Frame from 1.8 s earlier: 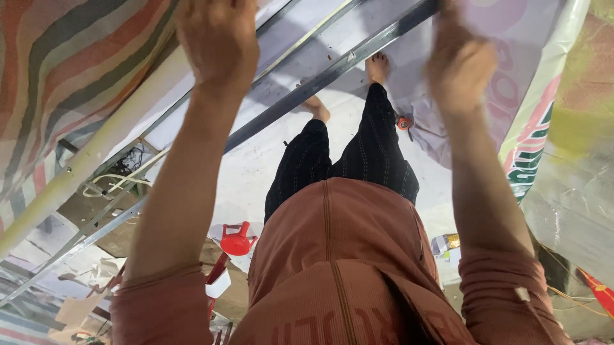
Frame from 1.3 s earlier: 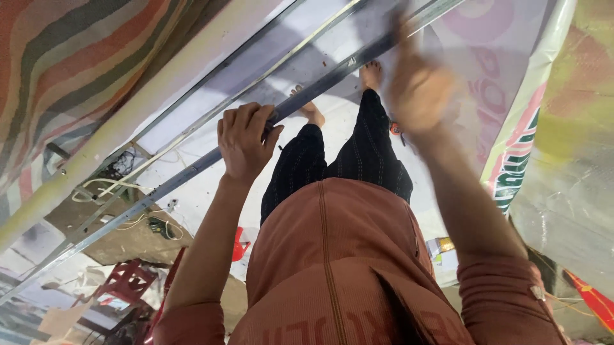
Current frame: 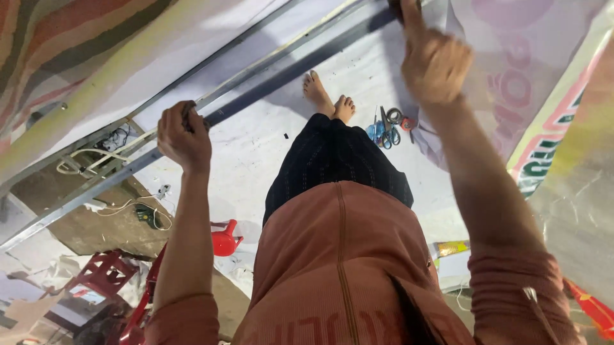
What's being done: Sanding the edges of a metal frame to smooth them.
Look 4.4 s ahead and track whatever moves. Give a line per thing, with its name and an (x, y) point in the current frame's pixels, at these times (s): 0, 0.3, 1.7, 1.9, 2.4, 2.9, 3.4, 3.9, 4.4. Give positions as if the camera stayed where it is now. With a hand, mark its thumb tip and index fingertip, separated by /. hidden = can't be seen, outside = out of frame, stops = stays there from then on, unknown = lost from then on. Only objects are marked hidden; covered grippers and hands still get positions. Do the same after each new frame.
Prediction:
small folded sandpaper piece: (396, 9) hidden (303, 69) (207, 124) (239, 107) (295, 76) (241, 102) (302, 143) (278, 129)
crumpled pinkish-grey rag: (190, 116) (188, 117) (153, 160) (153, 160) (154, 159) (163, 156) (171, 153) (281, 177) (272, 149)
left hand: (188, 107)/(188, 103) (187, 110)/(191, 106) (170, 159)/(157, 143) (169, 159)/(156, 144) (170, 159)/(161, 140) (188, 151)/(189, 130) (183, 145)/(183, 130) (293, 178)/(291, 148) (286, 137)/(279, 132)
right hand: (406, 3)/(432, 35) (426, 23)/(447, 37) (302, 104)/(301, 85) (237, 133)/(226, 118) (260, 129)/(254, 119) (298, 108)/(295, 90) (253, 122)/(244, 98) (302, 157)/(305, 151) (363, 153)/(363, 149)

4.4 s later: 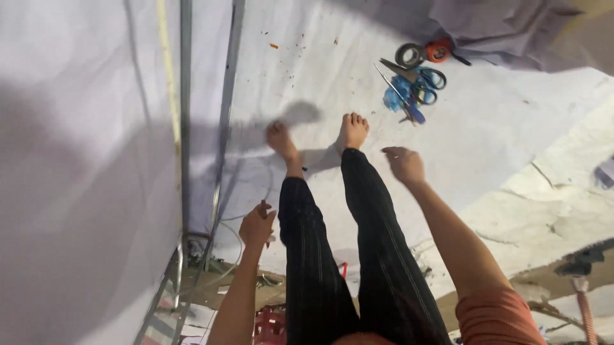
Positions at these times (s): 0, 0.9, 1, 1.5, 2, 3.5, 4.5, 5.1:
small folded sandpaper piece: (263, 209) (262, 149) (261, 144) (262, 169) (272, 160) (304, 187) outside outside
crumpled pinkish-grey rag: (271, 237) (275, 166) (273, 159) (273, 183) (281, 169) (313, 200) hidden hidden
thin clear-handled screwdriver: hidden (374, 82) (374, 82) (374, 82) (374, 82) (422, 116) outside outside
left hand: (275, 212)/(268, 207) (265, 151)/(264, 152) (269, 144)/(268, 146) (272, 167)/(272, 166) (279, 156)/(278, 152) (312, 185)/(313, 180) outside outside
right hand: (386, 154)/(383, 149) (401, 104)/(402, 102) (412, 103)/(412, 101) (404, 118)/(407, 109) (404, 107)/(405, 101) (436, 142)/(434, 143) outside outside

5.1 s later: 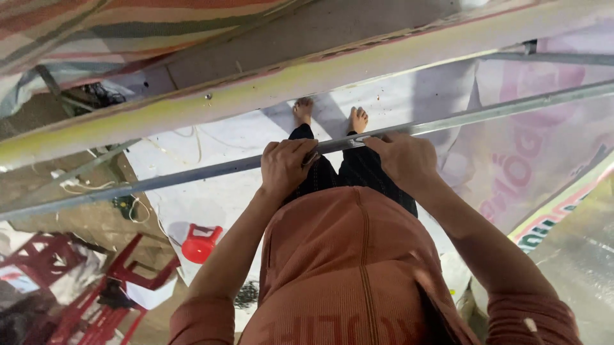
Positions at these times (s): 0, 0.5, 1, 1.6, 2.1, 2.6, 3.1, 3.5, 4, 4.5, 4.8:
small folded sandpaper piece: (311, 158) (313, 155) (315, 151) (317, 150) (316, 141) (312, 140) (310, 145) (310, 148) (312, 148) (311, 154) (315, 155)
thin clear-handled screwdriver: (360, 140) hidden hidden hidden (356, 137) (344, 143) (335, 141) (332, 140) (367, 152) (364, 141) (359, 142)
left hand: (315, 153)/(315, 142) (319, 151)/(316, 143) (321, 149)/(317, 144) (321, 148)/(315, 142) (317, 138)/(315, 130) (318, 141)/(313, 129) (314, 143)/(311, 131) (306, 146)/(310, 132) (315, 149)/(309, 138) (320, 153)/(308, 147) (319, 151)/(316, 138)
right hand: (385, 146)/(369, 145) (392, 138)/(367, 135) (392, 134)/(368, 137) (391, 134)/(368, 138) (373, 145)/(366, 138) (353, 152)/(342, 146) (344, 153)/(334, 145) (336, 148)/(327, 142) (382, 159)/(372, 153) (374, 142)/(375, 122) (371, 140)/(368, 131)

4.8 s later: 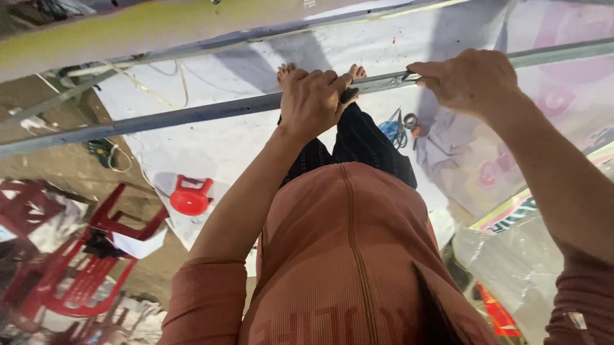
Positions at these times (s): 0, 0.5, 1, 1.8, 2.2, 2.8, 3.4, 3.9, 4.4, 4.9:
small folded sandpaper piece: (348, 95) (350, 95) (351, 91) (351, 91) (352, 92) (351, 92) (354, 95) (350, 92) (351, 92) (417, 100)
thin clear-handled screwdriver: (411, 80) (409, 79) (414, 85) (418, 92) (412, 89) (422, 90) (417, 89) (412, 89) (410, 66) (484, 68)
left hand: (355, 91)/(352, 73) (350, 98)/(351, 80) (356, 89)/(345, 85) (356, 92)/(347, 89) (362, 91)/(347, 88) (358, 95)/(353, 84) (355, 97)/(354, 84) (353, 96)/(352, 83) (351, 93)/(350, 80) (433, 103)/(433, 95)
right hand: (421, 79)/(413, 69) (417, 82)/(412, 72) (424, 88)/(413, 63) (427, 97)/(418, 63) (422, 92)/(409, 70) (428, 96)/(419, 65) (409, 82)/(408, 72) (424, 97)/(416, 67) (413, 73)/(408, 68) (425, 119)/(415, 113)

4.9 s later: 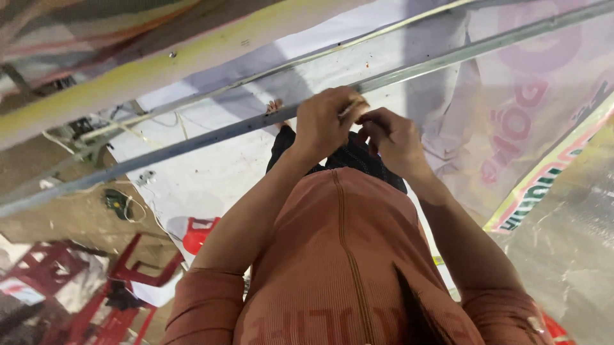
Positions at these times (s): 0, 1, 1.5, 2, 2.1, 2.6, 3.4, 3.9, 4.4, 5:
small folded sandpaper piece: (353, 105) (499, 55) (502, 49) (514, 45) (512, 46) (509, 38) (518, 22) (523, 22) stops
crumpled pinkish-grey rag: hidden hidden hidden hidden hidden (477, 79) (476, 66) (482, 63) stops
thin clear-handled screwdriver: (417, 70) (565, 48) (553, 27) (550, 30) (552, 35) (508, 95) (489, 86) (490, 90) (482, 87) (494, 88)
left hand: (366, 106)/(366, 99) (490, 55)/(505, 33) (505, 48)/(508, 27) (522, 37)/(518, 22) (519, 39)/(516, 23) (525, 44)/(520, 23) (537, 37)/(515, 50) (541, 37)/(513, 50) (543, 32)/(515, 46) (547, 34)/(525, 46)
right hand: (368, 122)/(358, 118) (573, 54)/(571, 48) (571, 24)/(548, 13) (562, 33)/(546, 19) (561, 35)/(555, 9) (536, 43)/(522, 38) (531, 42)/(522, 30) (531, 44)/(519, 34) (524, 44)/(516, 32) (538, 41)/(519, 34)

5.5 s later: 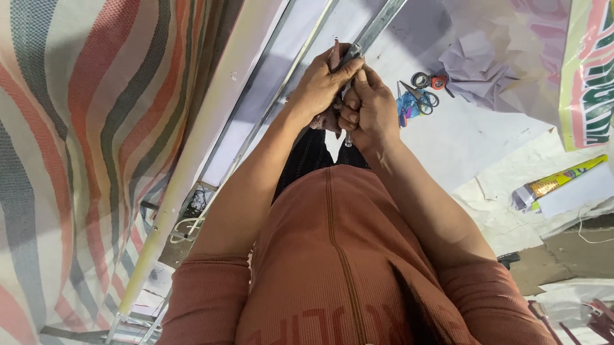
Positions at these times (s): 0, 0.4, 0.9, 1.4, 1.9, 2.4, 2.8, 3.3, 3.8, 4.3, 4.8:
small folded sandpaper piece: (334, 56) (331, 62) (333, 57) (321, 55) (355, 38) (282, 40) (255, 101) (237, 216) (224, 238) (237, 231) (262, 206)
crumpled pinkish-grey rag: (326, 120) (324, 123) (327, 121) (330, 113) (324, 107) (318, 100) (287, 149) (272, 234) (249, 253) hidden hidden
thin clear-handled screwdriver: (349, 132) (353, 137) (350, 129) (387, 86) (397, 87) (425, 69) (416, 54) (363, 90) (307, 183) (279, 210) (267, 205)
left hand: (363, 60)/(357, 73) (358, 67)/(366, 65) (361, 57)/(364, 67) (345, 54)/(349, 35) (345, 34)/(348, 38) (306, 35)/(310, 32) (271, 99)/(275, 93) (246, 208)/(246, 201) (230, 229)/(225, 220) (240, 228)/(233, 223) (266, 203)/(251, 195)
right hand: (360, 71)/(350, 68) (356, 79)/(345, 69) (359, 66)/(351, 77) (388, 81)/(377, 72) (398, 87)/(384, 86) (426, 67)/(411, 67) (420, 45)/(405, 45) (369, 91)/(357, 56) (315, 183)/(303, 182) (282, 212)/(270, 191) (269, 210)/(253, 179)

